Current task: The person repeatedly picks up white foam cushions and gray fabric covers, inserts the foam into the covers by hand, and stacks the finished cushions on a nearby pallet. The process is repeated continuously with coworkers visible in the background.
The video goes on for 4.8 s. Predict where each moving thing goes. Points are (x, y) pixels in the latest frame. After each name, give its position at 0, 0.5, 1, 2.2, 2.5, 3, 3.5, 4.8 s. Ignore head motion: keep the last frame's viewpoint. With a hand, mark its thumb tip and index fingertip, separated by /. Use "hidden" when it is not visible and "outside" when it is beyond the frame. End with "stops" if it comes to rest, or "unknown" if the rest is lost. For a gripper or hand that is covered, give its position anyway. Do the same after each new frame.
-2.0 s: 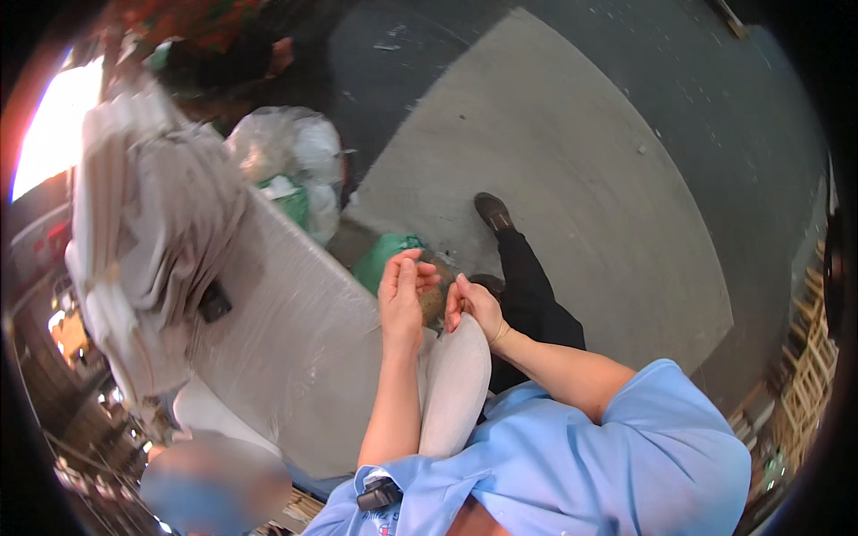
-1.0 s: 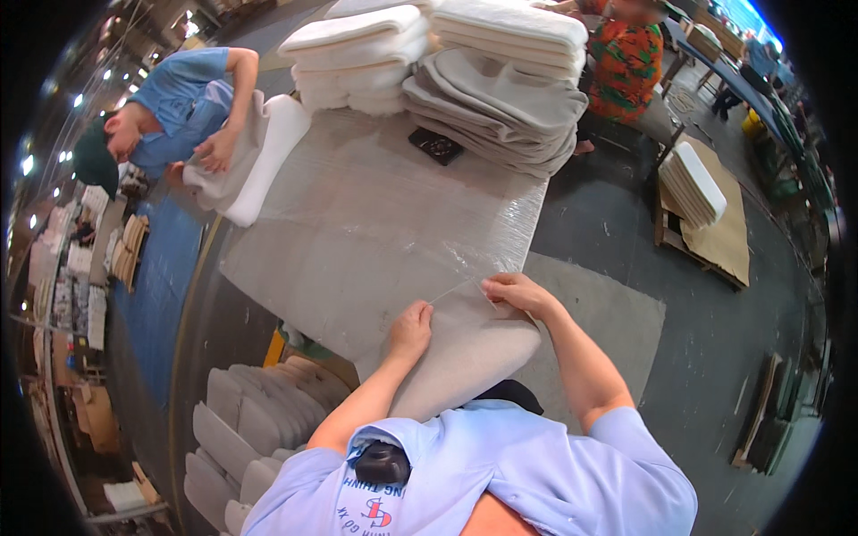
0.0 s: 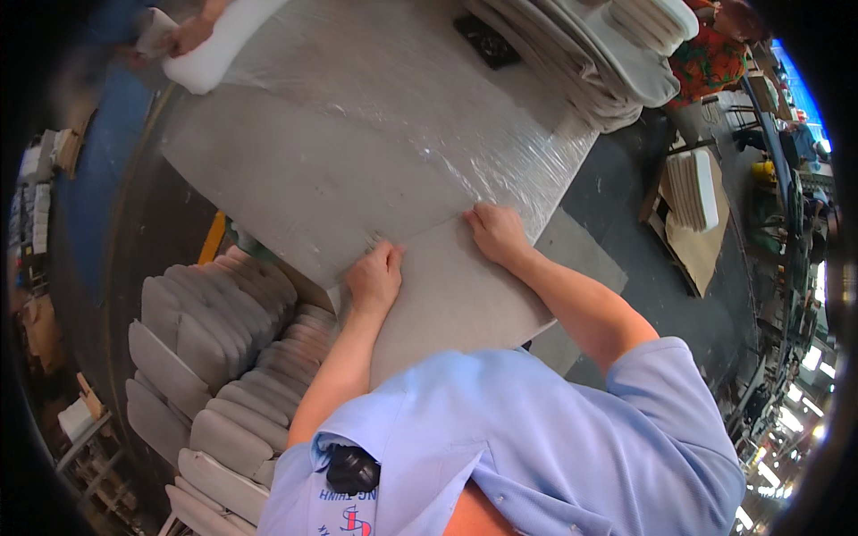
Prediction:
foam cushion in gray fabric cover: (453, 297) (443, 301) (437, 297) (442, 289) (437, 297) (435, 299) (440, 298) (444, 318)
left hand: (401, 248)/(389, 261) (370, 268)/(363, 278) (345, 313)/(325, 312) (392, 277)/(390, 271) (402, 284)/(393, 274) (395, 257)/(387, 259) (394, 254)/(385, 254) (349, 343)/(329, 338)
right hand: (465, 213)/(477, 222) (469, 223)/(485, 227) (531, 234)/(534, 224) (478, 340)/(442, 311) (456, 328)/(422, 299) (427, 255)/(433, 246) (430, 247)/(432, 241) (539, 274)/(545, 266)

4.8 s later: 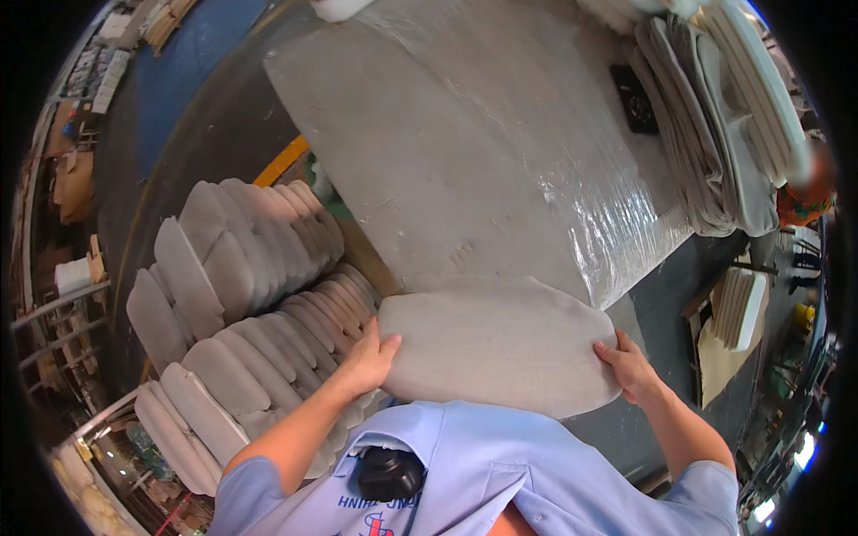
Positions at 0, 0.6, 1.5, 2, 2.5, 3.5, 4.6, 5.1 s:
foam cushion in gray fabric cover: (496, 346) (501, 353) (496, 350) (531, 259) (516, 251) (534, 252) (496, 252) (497, 252)
small white fiber scrap: hidden hidden hidden (465, 91) (520, 105) (519, 95) (529, 89) (497, 91)
left hand: (396, 335)/(373, 319) (389, 312)/(373, 318) (394, 279)/(400, 289) (413, 70)/(447, 89) (487, 66)/(519, 94) (488, 66)/(522, 94) (448, 73)/(473, 92) (450, 70)/(475, 88)
right hand: (596, 340)/(601, 331) (587, 324)/(591, 340) (581, 307)/(579, 320) (559, 375)/(587, 364) (571, 278)/(565, 264) (532, 90)/(529, 94) (509, 90)/(508, 104) (488, 87)/(493, 97)

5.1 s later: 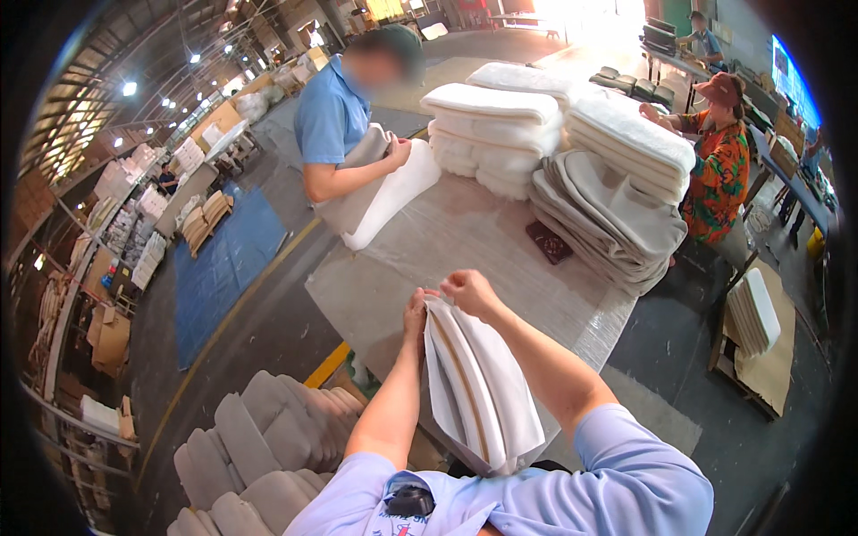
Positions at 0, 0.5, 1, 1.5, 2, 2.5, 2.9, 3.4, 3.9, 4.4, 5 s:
foam cushion in gray fabric cover: (479, 383) (487, 390) (478, 380) (461, 376) (455, 362) (470, 371) (487, 372) stops
small white fiber scrap: (444, 284) (429, 297) (399, 342) (352, 373) hidden hidden hidden hidden hidden hidden hidden
left hand: (418, 281)/(436, 287) (432, 303)/(426, 289) (396, 343)/(398, 342) (351, 371)/(350, 371) (397, 373)/(394, 373) (410, 358)/(403, 343) (438, 314)/(432, 307) (426, 308)/(426, 310) (418, 275)/(421, 280) (492, 252)/(498, 266) (496, 272)/(497, 282)
right hand: (438, 284)/(443, 288) (432, 289)/(430, 296) (438, 357)/(433, 315) (449, 369)/(438, 335) (447, 373)/(439, 341) (457, 344)/(451, 333) (455, 297)/(445, 282) (432, 295)/(427, 296) (432, 291)/(430, 293) (443, 289)/(442, 293) (447, 303)/(445, 305)

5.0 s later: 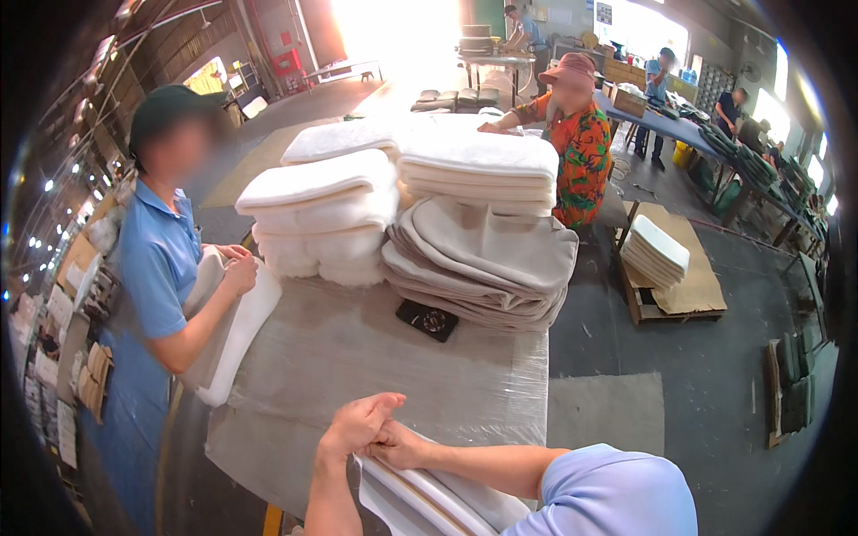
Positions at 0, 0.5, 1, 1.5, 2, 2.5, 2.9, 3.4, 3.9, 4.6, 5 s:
foam cushion in gray fabric cover: (436, 496) (430, 493) (437, 494) (427, 488) (434, 501) (435, 515) (430, 490) (457, 501) (483, 478) (485, 467) (485, 468)
left hand: (390, 395)/(396, 396) (331, 393)/(359, 400) (337, 396)/(356, 408) (314, 415)/(339, 429) (292, 476)/(317, 474) outside outside outside/(450, 521) (454, 401)/(442, 377) (463, 376)/(465, 365) (466, 375)/(465, 365)
right hand: (355, 449)/(354, 450) (353, 437)/(352, 439) (352, 437)/(352, 437) (539, 482)/(529, 464) (533, 486)/(518, 478) (499, 398)/(482, 417) (439, 327)/(421, 348) (444, 409)/(442, 372) (472, 389)/(467, 381) (477, 377)/(480, 373) (476, 376)/(477, 370)

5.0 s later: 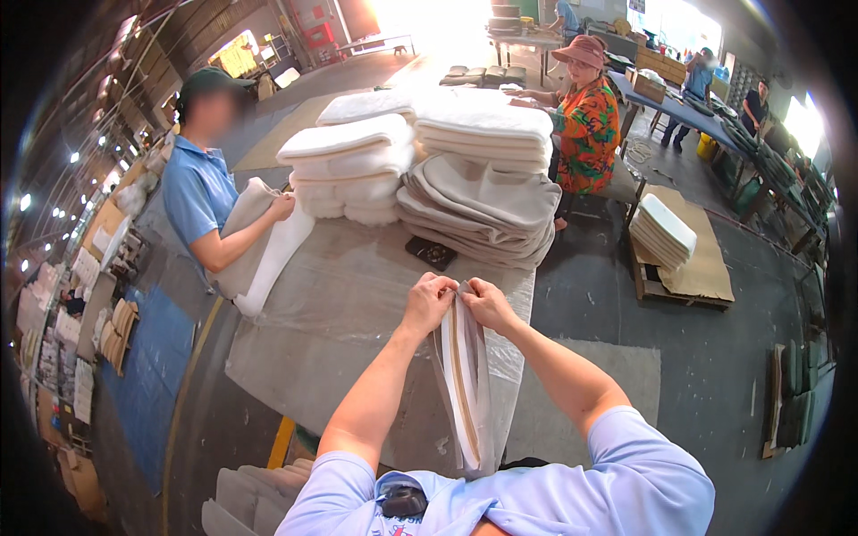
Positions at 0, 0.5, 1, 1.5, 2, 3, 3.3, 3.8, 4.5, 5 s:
foam cushion in gray fabric cover: (463, 381) (464, 385) (464, 384) (456, 389) (448, 374) (424, 386) (413, 393) (431, 358) (412, 394) (400, 365)
left hand: (451, 291)/(452, 283) (445, 286)/(450, 291) (444, 297)/(446, 300) (435, 299)/(438, 300) (392, 338)/(397, 334) (414, 397)/(368, 373) (407, 409)/(367, 382) (416, 431)/(376, 397) (375, 368)/(353, 329) (373, 364)/(344, 337)
right hand: (460, 293)/(462, 291) (446, 310)/(453, 312) (452, 286)/(456, 303) (433, 287)/(427, 288) (437, 281)/(432, 282) (531, 402)/(529, 406) (544, 406)/(541, 412) (490, 244)/(453, 259) (396, 291)/(393, 307) (403, 307)/(397, 309)

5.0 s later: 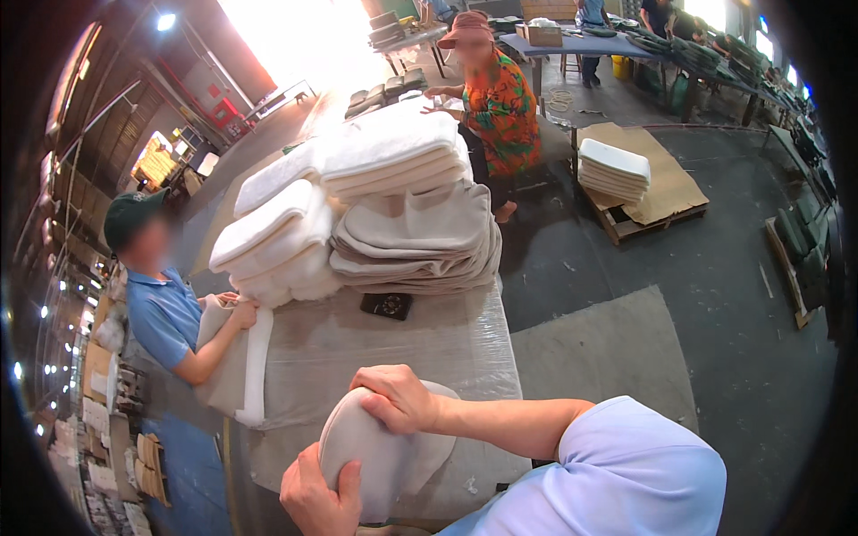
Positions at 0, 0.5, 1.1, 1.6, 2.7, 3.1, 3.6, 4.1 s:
foam cushion in gray fabric cover: (382, 449) (388, 484) (399, 502) (478, 457) (494, 448) (507, 460) (511, 459) (501, 461)
left hand: (356, 459)/(321, 443) outside/(322, 519) outside (443, 513)/(420, 490) (487, 464)/(480, 445) (473, 453)/(468, 449) (485, 435)/(475, 436) (457, 463)/(448, 466)
right hand: (361, 398)/(362, 395) (423, 403)/(423, 412) (436, 379)/(441, 404) (533, 367)/(528, 389) (528, 387)/(515, 389) (536, 411)/(524, 404) (507, 421)/(510, 412) (498, 408)/(504, 405)

